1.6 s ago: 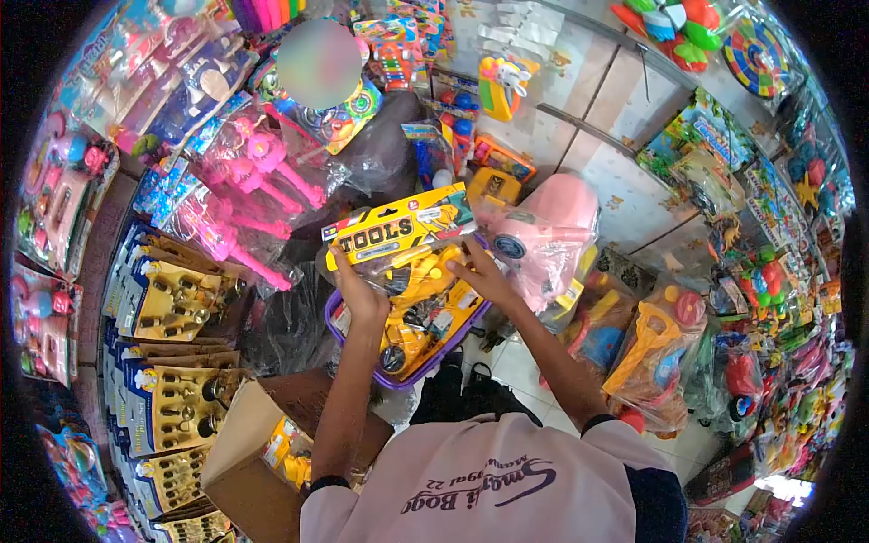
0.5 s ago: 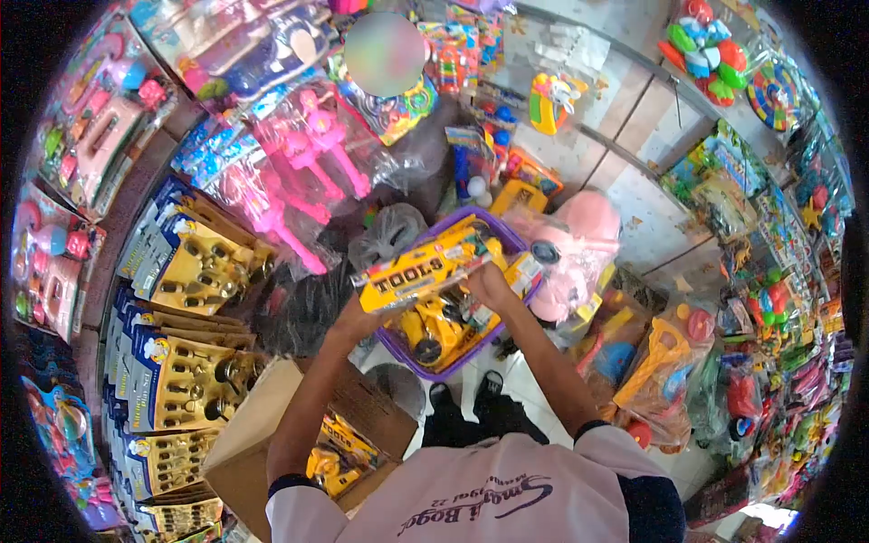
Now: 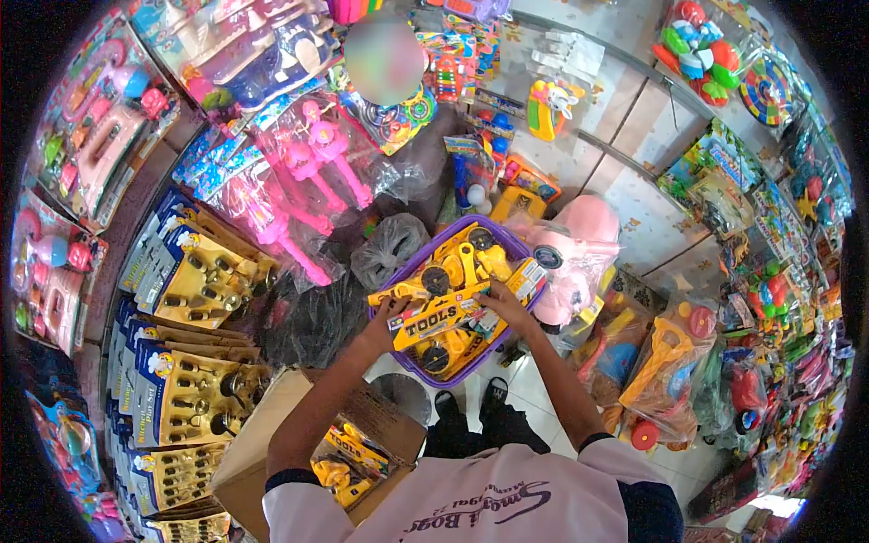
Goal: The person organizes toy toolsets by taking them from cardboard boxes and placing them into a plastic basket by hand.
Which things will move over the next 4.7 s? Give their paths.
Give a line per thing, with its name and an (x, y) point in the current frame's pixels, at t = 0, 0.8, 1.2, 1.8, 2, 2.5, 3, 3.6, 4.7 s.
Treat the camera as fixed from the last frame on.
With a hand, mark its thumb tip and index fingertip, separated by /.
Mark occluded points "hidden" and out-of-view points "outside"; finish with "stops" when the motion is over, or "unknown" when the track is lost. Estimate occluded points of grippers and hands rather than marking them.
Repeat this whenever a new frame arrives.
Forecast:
yellow toy toolset in clear bag with TOOLS header: (441, 326) (454, 343) (449, 346) (448, 349) (447, 342) (446, 346) stops
left hand: (413, 339)/(425, 316) (416, 341)/(417, 288) (419, 348)/(416, 293) (421, 342)/(418, 292) (418, 337)/(418, 290) (417, 340)/(414, 293) (430, 327)/(413, 295) (480, 437)/(476, 426) (413, 494)/(411, 489)
right hand: (476, 299)/(473, 290) (485, 345)/(477, 325) (464, 341)/(466, 325) (458, 305)/(460, 296) (452, 302)/(453, 296) (445, 307)/(447, 286) (446, 327)/(451, 298) (527, 404)/(526, 397) (485, 489)/(487, 487)

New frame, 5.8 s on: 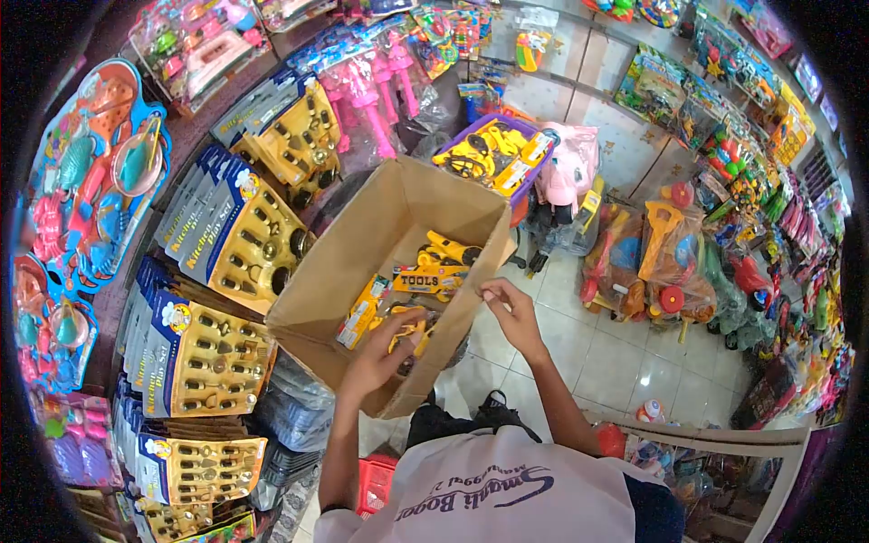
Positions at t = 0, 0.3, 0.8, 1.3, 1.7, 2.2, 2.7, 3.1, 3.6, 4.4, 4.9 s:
yellow toy toolset bag with wrench and black disc: (384, 326) (384, 326) (384, 326) (394, 335) (395, 335) (396, 305) (380, 282) (368, 286) (367, 279) (365, 242) (341, 229)
left hand: (421, 338)/(422, 314) (374, 318)/(381, 298) (382, 319)/(383, 309) (377, 348)/(392, 327) (375, 351)/(391, 322) (381, 337)/(387, 295) (345, 274)/(346, 266) (325, 255)/(345, 256) (328, 249)/(344, 248) (321, 226)/(326, 222) (298, 221)/(302, 220)
right hand: (487, 298)/(483, 292) (391, 306)/(393, 284) (389, 316)/(399, 299) (417, 324)/(423, 309) (409, 326)/(417, 312) (397, 305)/(412, 292) (400, 284)/(417, 264) (408, 303)/(413, 261) (397, 276)/(426, 247) (436, 242)/(440, 235) (441, 286)/(440, 272)

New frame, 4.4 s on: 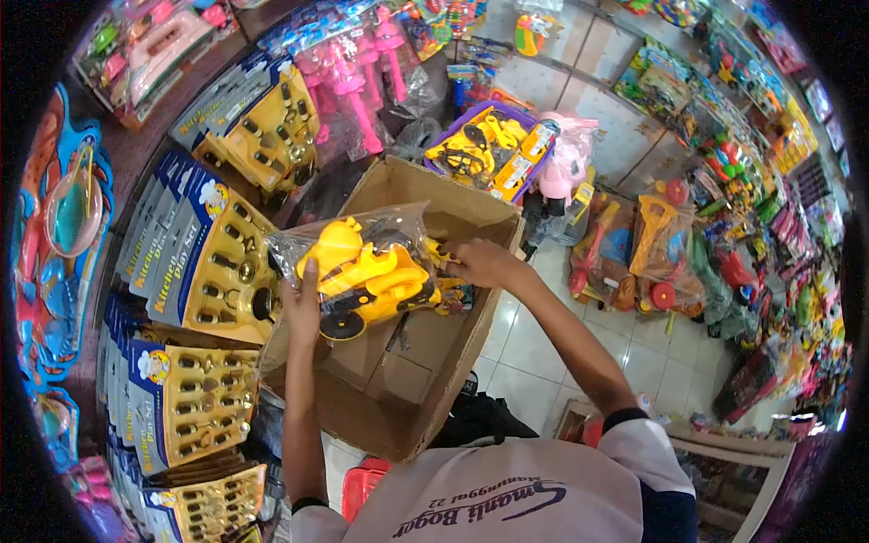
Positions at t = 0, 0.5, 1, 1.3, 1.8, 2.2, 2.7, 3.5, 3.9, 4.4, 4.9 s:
yellow toy toolset bag with wrench and black disc: (364, 274) (329, 251) (323, 247) (322, 246) (302, 245) (317, 242) (387, 275) (474, 280) (527, 252) (551, 214) (551, 183)
yellow toy toolset bag with goggles and mask: (448, 276) (435, 276) (427, 270) (433, 253) (446, 222) (458, 225) (478, 262) (542, 276) (586, 276) (575, 277) (586, 232)
left hand: (311, 263)/(316, 253) (280, 252)/(284, 247) (274, 253)/(278, 246) (271, 250)/(274, 238) (252, 265)/(256, 255) (277, 267)/(273, 249) (353, 278)/(357, 272) (464, 290)/(447, 263) (491, 251)/(467, 214) (529, 251)/(516, 218) (525, 203)/(511, 182)
right hand: (446, 269)/(448, 257) (443, 302)/(439, 285) (444, 273)/(439, 271) (459, 255)/(455, 250) (511, 209)/(509, 190) (563, 198)/(580, 190) (586, 178)/(610, 176) (579, 162)/(610, 162) (652, 182)/(698, 147) (616, 270)/(615, 243) (620, 215)/(620, 200)

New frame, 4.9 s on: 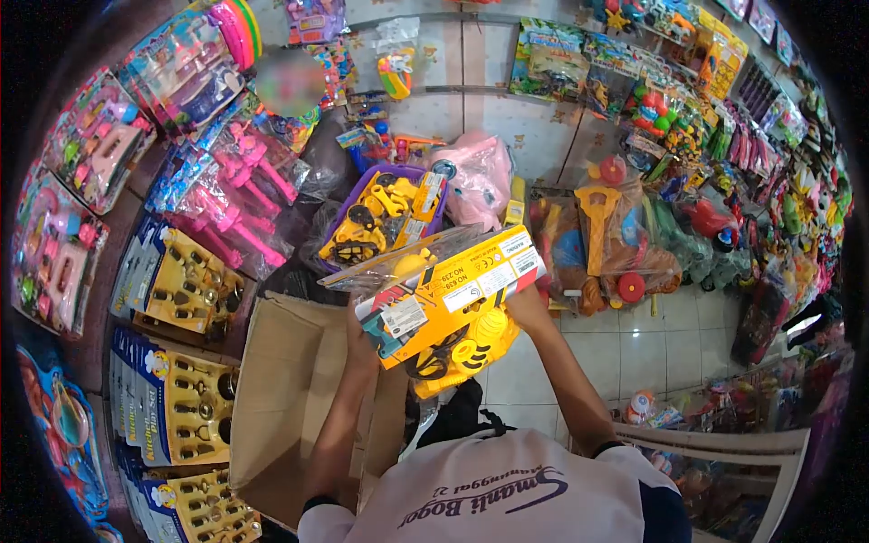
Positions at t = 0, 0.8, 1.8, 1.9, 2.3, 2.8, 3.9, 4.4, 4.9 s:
yellow toy toolset bag with wrench and black disc: (398, 278) (390, 232) (376, 242) (374, 246) stops
yellow toy toolset bag with goggles and mask: (455, 315) (461, 220) (430, 194) (424, 192) (409, 183) (420, 217) (413, 210) (390, 176) (392, 178)
left hand: (375, 312)/(362, 289) (365, 189)/(364, 184) (339, 213)/(338, 213) (334, 224)/(336, 223) (331, 237)/(328, 239) (346, 229)/(315, 218) (380, 241)/(350, 218) (353, 179)/(353, 180) (349, 176)/(344, 179)
right hand: (487, 283)/(490, 259) (483, 184)/(482, 180) (432, 160)/(428, 168) (424, 159)/(420, 167) (402, 153)/(399, 160) (409, 189)/(406, 196) (402, 183)/(400, 190) (398, 159)/(398, 169) (395, 163)/(403, 171)

